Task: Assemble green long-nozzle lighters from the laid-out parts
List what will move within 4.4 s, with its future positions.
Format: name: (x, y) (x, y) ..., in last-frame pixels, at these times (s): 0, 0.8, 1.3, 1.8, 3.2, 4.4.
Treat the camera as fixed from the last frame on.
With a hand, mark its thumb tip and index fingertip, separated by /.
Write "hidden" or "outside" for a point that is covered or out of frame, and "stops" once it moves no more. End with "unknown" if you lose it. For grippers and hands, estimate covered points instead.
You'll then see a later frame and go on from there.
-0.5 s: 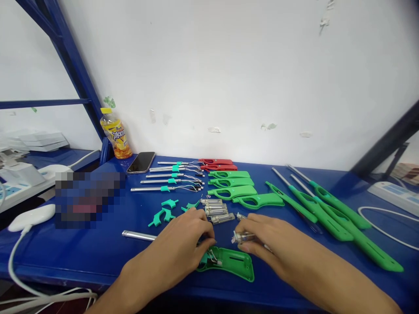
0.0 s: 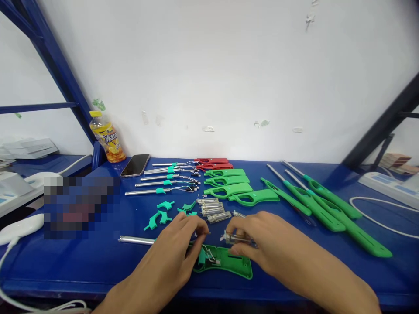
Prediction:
clear plastic gas tank: (234, 237) (225, 238) (224, 239) (224, 238) (229, 246) (231, 251)
left hand: (200, 232)/(207, 238) (206, 238)/(213, 240) (204, 238)/(211, 242) (204, 234)/(210, 237) (189, 259)/(197, 248) (190, 254)/(206, 249)
right hand: (234, 247)/(228, 244) (224, 247)/(217, 245) (221, 250)/(217, 248) (221, 243)/(214, 240) (225, 255)/(217, 251) (248, 264)/(218, 246)

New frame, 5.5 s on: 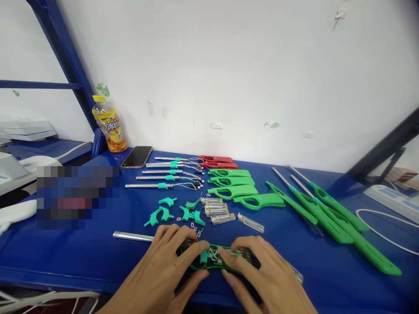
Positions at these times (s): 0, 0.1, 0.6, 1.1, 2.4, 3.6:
green lighter body with metal nozzle: (211, 257) (211, 257) (209, 255) (209, 254) (209, 254) (202, 257)
green lighter cover half: (292, 202) (292, 202) (292, 202) (292, 202) (293, 218) (216, 254)
left hand: (197, 263)/(210, 247) (198, 263)/(209, 247) (202, 263)/(206, 244) (202, 249)/(200, 207) unknown
right hand: (228, 271)/(218, 254) (229, 270)/(217, 253) (277, 250)/(263, 215) (395, 247)/(375, 207) (309, 221)/(292, 206) (225, 265)/(222, 257)

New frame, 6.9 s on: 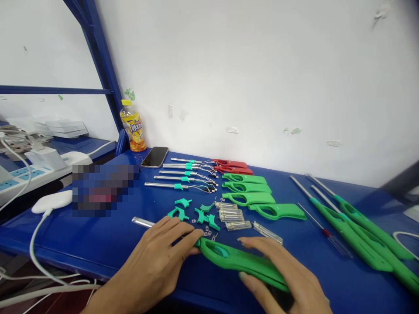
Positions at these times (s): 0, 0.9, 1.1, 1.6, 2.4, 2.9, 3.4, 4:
green lighter body with metal nozzle: (219, 257) (214, 251) (215, 251) (214, 253) (211, 256) (212, 257) (213, 259) (211, 264)
green lighter cover half: (237, 260) (227, 251) (229, 251) (228, 257) (222, 252) (224, 254) (224, 256) (223, 262)
left hand: (191, 239)/(206, 234) (194, 245)/(203, 237) (194, 242)/(204, 235) (200, 256)/(213, 230) (196, 256)/(208, 237) (194, 259)/(208, 235) (201, 265)/(208, 234) (208, 267)/(216, 250)
right hand: (250, 268)/(245, 245) (245, 274)/(240, 248) (250, 268)/(241, 248) (250, 263)/(240, 249) (244, 267)/(238, 249) (247, 273)/(236, 253) (251, 270)/(238, 254) (246, 273)/(238, 260)

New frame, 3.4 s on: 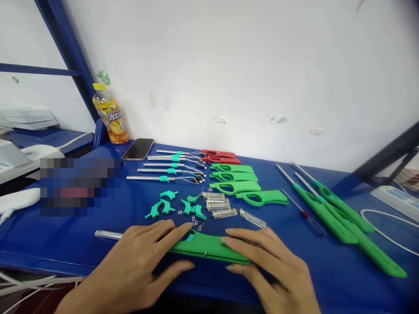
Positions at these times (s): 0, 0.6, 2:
green lighter body with metal nozzle: (196, 249) (193, 254) (204, 255)
green lighter cover half: (208, 245) (205, 252) (216, 251)
left hand: (184, 256)/(192, 225) (189, 258)/(199, 241) (192, 263)/(203, 237)
right hand: (234, 256)/(221, 242) (230, 259)/(221, 248) (235, 242)/(223, 236)

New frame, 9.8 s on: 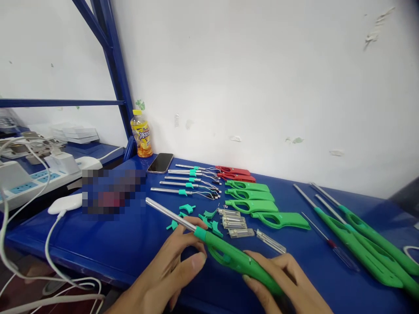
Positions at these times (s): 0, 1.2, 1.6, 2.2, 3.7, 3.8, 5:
green lighter body with metal nozzle: (226, 253) (226, 272) (221, 275) (219, 272) (221, 270) stops
green lighter cover half: (236, 259) (234, 276) (231, 278) (232, 274) (226, 272) (225, 272) (223, 268)
tiny metal screw: hidden hidden (218, 245) (243, 245) hidden (224, 263) (223, 272)
left hand: (196, 254)/(207, 242) (223, 277)/(228, 273) (223, 282)/(227, 275) (224, 280)/(228, 272) (202, 267)/(215, 277) (208, 265)/(218, 271) (212, 272)/(221, 292)

